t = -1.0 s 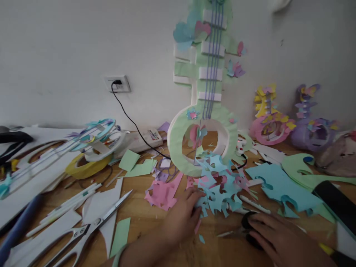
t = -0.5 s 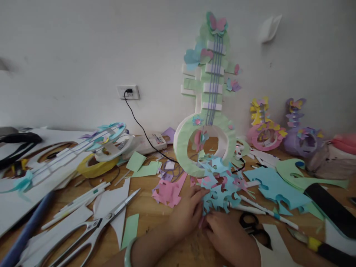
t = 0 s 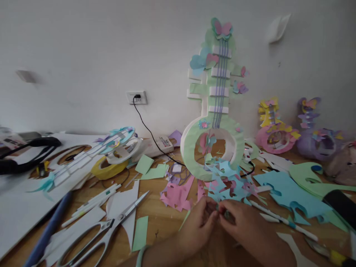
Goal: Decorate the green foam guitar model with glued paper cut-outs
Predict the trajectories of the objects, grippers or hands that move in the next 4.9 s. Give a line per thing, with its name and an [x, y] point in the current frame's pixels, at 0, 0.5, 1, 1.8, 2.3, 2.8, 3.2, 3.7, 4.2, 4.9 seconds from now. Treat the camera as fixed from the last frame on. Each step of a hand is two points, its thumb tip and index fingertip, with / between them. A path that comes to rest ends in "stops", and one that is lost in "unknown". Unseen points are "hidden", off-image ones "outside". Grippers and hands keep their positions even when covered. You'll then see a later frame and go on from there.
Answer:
green foam guitar model: [217, 113] [217, 113] [217, 113] [217, 113] [217, 112] [222, 115] [224, 116] [225, 116] [220, 113] [222, 111]
tiny blue paper cut-out: [218, 212] hidden hidden [230, 156] [207, 134] [210, 135] [211, 134] [212, 134] [212, 136] [210, 140]
left hand: [218, 212]/[219, 211] [226, 216]/[218, 217] [220, 215]/[216, 218] [199, 133]/[192, 124] [197, 132]/[197, 133] [198, 137]/[199, 138] [198, 138]/[200, 138] [199, 138]/[200, 138] [195, 135]/[195, 128] [207, 140]/[208, 142]
right hand: [223, 215]/[218, 217] [226, 215]/[222, 219] [226, 213]/[222, 216] [235, 158]/[231, 160] [206, 135]/[210, 136] [210, 137]/[216, 141] [212, 137]/[218, 138] [218, 137]/[217, 138] [214, 137]/[215, 138] [211, 141]/[213, 142]

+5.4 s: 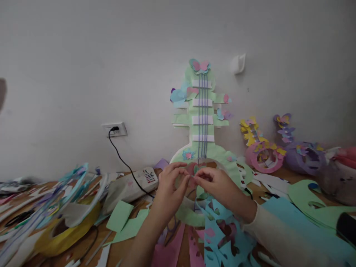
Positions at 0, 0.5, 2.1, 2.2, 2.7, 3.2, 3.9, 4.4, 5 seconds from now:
green foam guitar model: [202, 142] [202, 142] [197, 142] [194, 142] [193, 142] [190, 142] [187, 144] [191, 145] [193, 145]
tiny blue paper cut-out: [191, 176] [193, 162] [193, 170] [192, 173] hidden hidden [185, 167] [187, 169] [187, 170]
left hand: [186, 175]/[188, 178] [176, 172]/[175, 159] [171, 178]/[171, 166] [169, 178]/[169, 164] [180, 170]/[174, 165] [178, 168]/[174, 169] [177, 164]/[176, 169] [181, 166]/[177, 173] [182, 166]/[179, 172]
right hand: [194, 177]/[195, 183] [195, 166]/[194, 171] [193, 170]/[194, 173] [192, 177]/[192, 179] unknown

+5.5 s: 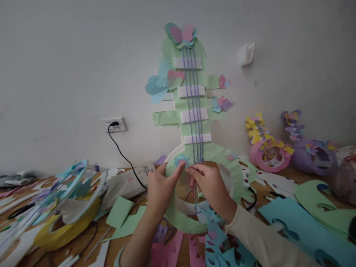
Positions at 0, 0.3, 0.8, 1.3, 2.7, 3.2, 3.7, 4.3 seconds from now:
green foam guitar model: [196, 142] [199, 141] [200, 141] [201, 142] [214, 137] stops
tiny blue paper cut-out: [186, 168] [188, 167] [189, 170] [187, 170] [206, 191] hidden hidden hidden
white hot glue gun: [245, 175] [245, 175] [245, 175] [245, 175] hidden hidden [252, 151] [288, 143]
left hand: [184, 164]/[179, 171] [184, 165]/[179, 174] [176, 164]/[175, 178] [178, 165]/[176, 178] [199, 192]/[202, 199] [177, 168]/[179, 175] [175, 168]/[177, 175] [167, 168]/[168, 176]
right hand: [187, 168]/[190, 182] [188, 167]/[191, 183] [190, 172]/[187, 176] [186, 172]/[187, 181] [210, 194]/[210, 198] unknown

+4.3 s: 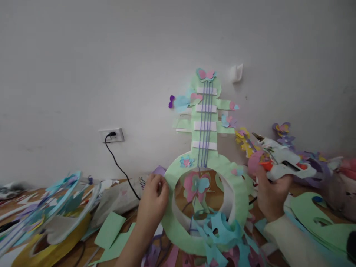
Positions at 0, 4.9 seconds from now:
white hot glue gun: [281, 158] [235, 179]
right hand: [256, 166]/[265, 167] [235, 178]/[236, 177]

